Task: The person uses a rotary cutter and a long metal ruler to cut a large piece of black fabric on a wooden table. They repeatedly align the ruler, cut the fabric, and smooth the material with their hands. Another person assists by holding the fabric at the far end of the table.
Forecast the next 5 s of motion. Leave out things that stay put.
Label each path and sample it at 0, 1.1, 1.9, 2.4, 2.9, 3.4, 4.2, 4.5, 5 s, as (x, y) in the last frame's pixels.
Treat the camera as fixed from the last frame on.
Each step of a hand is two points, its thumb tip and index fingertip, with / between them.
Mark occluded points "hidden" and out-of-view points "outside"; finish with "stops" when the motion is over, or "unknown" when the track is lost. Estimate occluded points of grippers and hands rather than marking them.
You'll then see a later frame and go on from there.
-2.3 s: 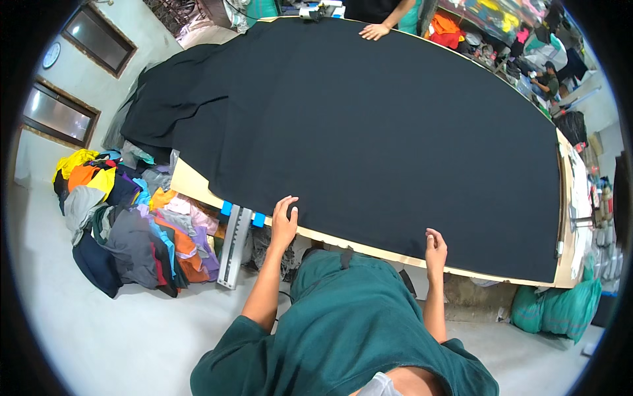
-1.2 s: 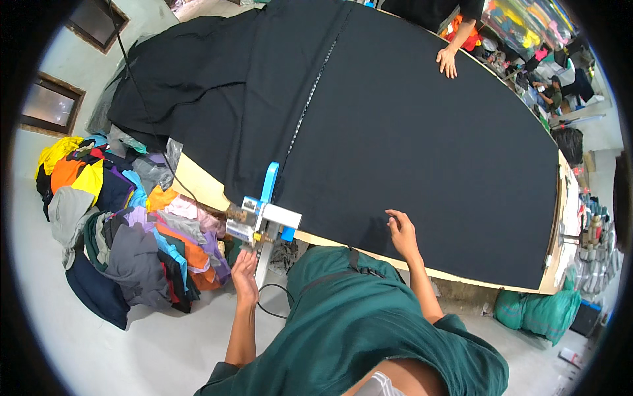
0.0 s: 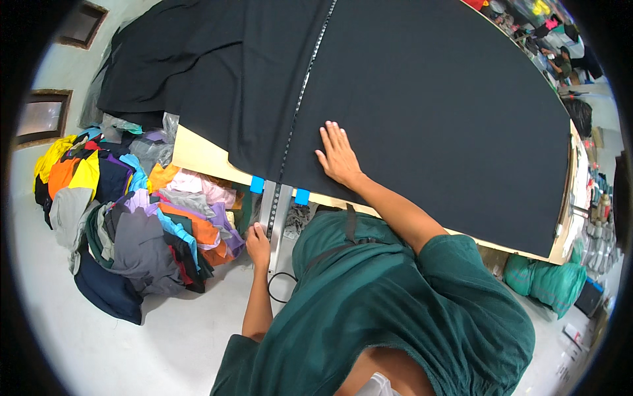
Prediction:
large black fabric: (208, 74) (222, 54) (397, 8) (578, 201) (564, 193) (571, 200) (579, 210) (578, 206) (565, 200)
long metal ruler rail: (281, 183) (290, 214) stops
wooden bar with white ends: (569, 183) (569, 183) (569, 183) (569, 183) (569, 183) (569, 193) (578, 222) stops
left hand: (257, 224)/(258, 227) (254, 159)/(241, 163) (439, 151)/(412, 115) (562, 250)/(553, 252) (552, 237)/(542, 241) (559, 240)/(552, 250) (573, 256)/(562, 260) (569, 246)/(564, 244) (540, 217)/(535, 212)
right hand: (318, 152)/(324, 128) (454, 205)/(463, 201) (500, 274)/(504, 270) (532, 255)/(532, 250) (551, 244)/(552, 242) (552, 226)/(557, 223) (568, 240)/(566, 242) (576, 247)/(573, 242) (579, 248)/(576, 244)

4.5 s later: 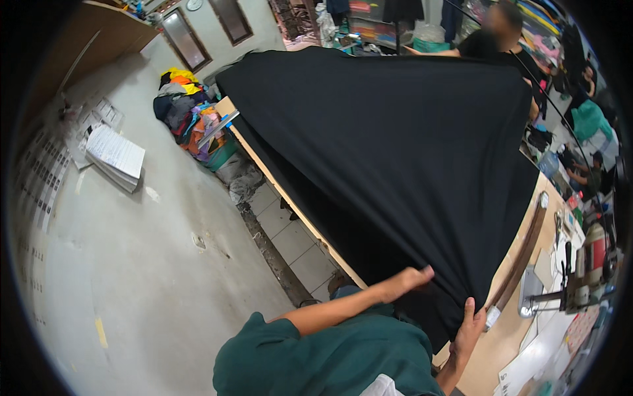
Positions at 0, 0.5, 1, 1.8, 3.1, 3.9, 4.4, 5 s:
large black fabric: (396, 144) (427, 188) (436, 187) (413, 206) (403, 204) (395, 211) (380, 191) (380, 191)
left hand: (428, 265)/(430, 279) (357, 191)/(362, 196) (347, 145)/(353, 147) (324, 192)/(326, 195) (305, 203)/(307, 210) (297, 203)/(301, 211) (327, 212)/(326, 208) (387, 262)/(393, 247)
right hand: (474, 301)/(472, 296) (501, 324)/(498, 321) (519, 306)/(520, 303) (439, 335)/(444, 340) (443, 346)/(440, 349) (442, 353)/(442, 356) (443, 333)/(454, 332) (442, 325)/(457, 322)

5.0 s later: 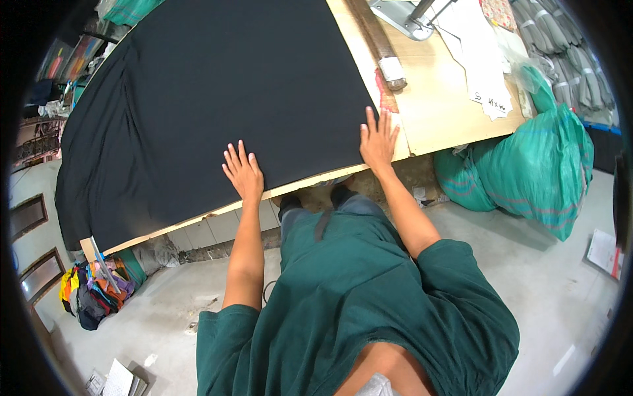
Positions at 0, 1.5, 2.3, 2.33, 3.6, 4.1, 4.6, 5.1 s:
large black fabric: (218, 104) (218, 104) (218, 104) (218, 104) (218, 104) (110, 176) (106, 178) (106, 180)
wooden bar with white ends: (376, 36) (349, 9) (286, 18) (279, 19) (264, 71) stops
left hand: (252, 155)/(240, 142) (285, 174)/(243, 145) (276, 158)/(251, 141) (273, 161)/(254, 143) (109, 238)/(112, 233) (94, 230)/(99, 228) (92, 224)/(98, 222) (88, 222)/(93, 223)
right hand: (364, 126)/(371, 108) (371, 81)/(390, 70) (323, 95)/(333, 72) (314, 97)/(322, 74) (181, 191)/(174, 178) (158, 208)/(162, 205) (165, 205)/(168, 202) (159, 206)/(160, 207)

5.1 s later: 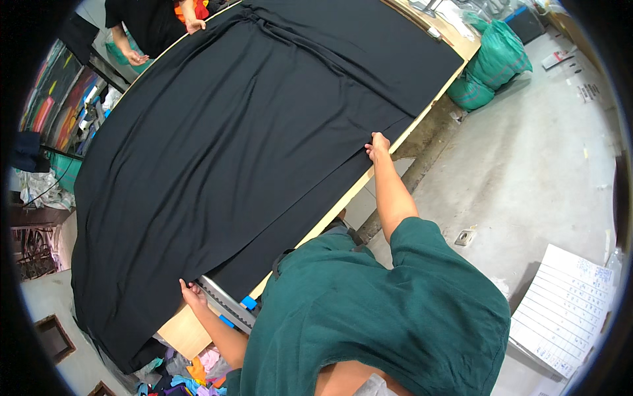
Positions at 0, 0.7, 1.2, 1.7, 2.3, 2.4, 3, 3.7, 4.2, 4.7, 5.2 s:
large black fabric: (252, 144) (247, 153) (244, 166) (237, 174) (236, 172) (237, 172) (238, 171) (272, 138) (302, 122) (310, 116) (209, 165)
left hand: (176, 278)/(185, 278) (180, 337)/(193, 333) (194, 325)/(203, 320) (196, 338)/(202, 336) (199, 334)/(206, 333) (200, 333)/(208, 333) (201, 330)/(207, 328) (249, 239)/(235, 236) (293, 212)/(277, 206) (289, 212)/(274, 206) (287, 215)/(273, 206)
right hand: (372, 132)/(370, 135) (378, 157)/(375, 163) (369, 164)/(367, 171) (373, 163)/(372, 170) (375, 164)/(374, 171) (374, 164)/(374, 170) (370, 164)/(370, 170) (386, 136)/(388, 140) (395, 134)/(395, 144) (405, 127)/(405, 132) (370, 111)/(375, 98)

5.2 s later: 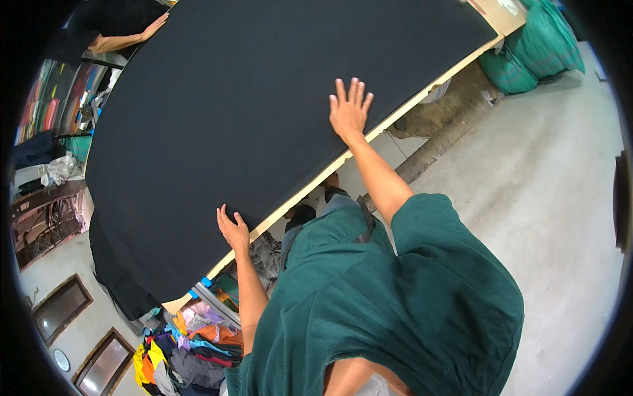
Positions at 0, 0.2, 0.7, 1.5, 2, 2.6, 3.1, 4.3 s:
rotary cutter with blue handle: hidden hidden hidden (62, 224) (62, 224) (62, 224) (62, 224) (157, 328)
left hand: (234, 214)/(223, 205) (236, 214)/(224, 205) (241, 212)/(227, 203) (216, 233)/(204, 225) (220, 230)/(209, 221) (218, 232)/(208, 223) (214, 231)/(207, 225) (202, 305)/(204, 299)
right hand: (333, 97)/(341, 79) (382, 109)/(395, 98) (366, 188)/(366, 191) (341, 203)/(343, 201) (314, 201)/(317, 197) (316, 208)/(318, 204) (314, 209)/(316, 208) (308, 199)/(313, 199)

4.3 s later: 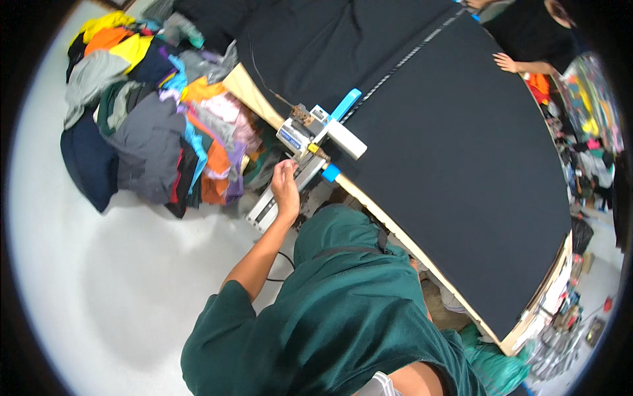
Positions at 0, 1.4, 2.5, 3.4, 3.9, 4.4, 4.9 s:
large black fabric: (316, 45) (316, 45) (316, 45) (305, 27) (361, 16) (554, 197) (559, 283)
long metal ruler rail: (287, 193) (287, 193) (344, 117) (323, 176) stops
left hand: (287, 163)/(293, 162) (318, 142)/(321, 135) (275, 176)/(266, 184) (289, 108)/(264, 109) (279, 45)/(287, 36) (550, 228)/(549, 201) (538, 292)/(537, 284)
right hand: (404, 253)/(401, 255) (428, 195)/(430, 188) (366, 156)/(370, 139) (440, 213)/(448, 201) (401, 311)/(405, 308) (429, 336)/(428, 333) (478, 325)/(478, 321)

